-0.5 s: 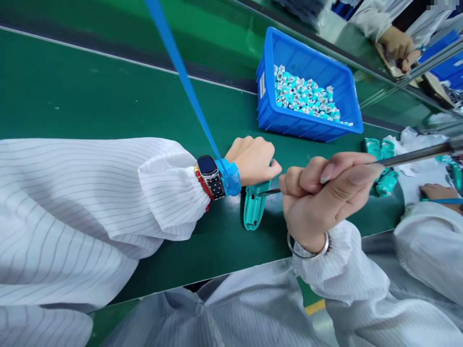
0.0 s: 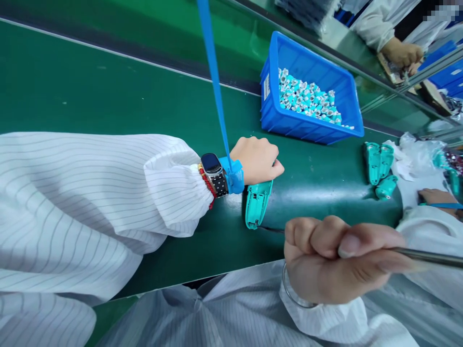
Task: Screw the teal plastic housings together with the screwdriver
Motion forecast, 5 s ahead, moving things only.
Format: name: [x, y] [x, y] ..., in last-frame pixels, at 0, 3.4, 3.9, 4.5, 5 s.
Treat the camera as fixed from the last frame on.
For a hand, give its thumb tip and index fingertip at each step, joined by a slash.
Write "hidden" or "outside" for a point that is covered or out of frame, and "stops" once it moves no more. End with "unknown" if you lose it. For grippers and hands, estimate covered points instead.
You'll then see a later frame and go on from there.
metal screwdriver: [365, 249] [324, 211] [330, 145] [334, 95] [319, 177]
teal plastic housing: [258, 200] [255, 193] [253, 177] [257, 174] [277, 201]
small teal and white part: hidden hidden hidden [314, 104] [304, 196]
left hand: [277, 161]/[267, 162] [276, 155]/[263, 162] [273, 153]/[251, 154] [307, 169]/[280, 170] [301, 247]/[283, 224]
right hand: [419, 267]/[360, 277] [335, 200]/[300, 211] [293, 97]/[297, 95] [312, 108]/[310, 121] [306, 209]/[308, 208]

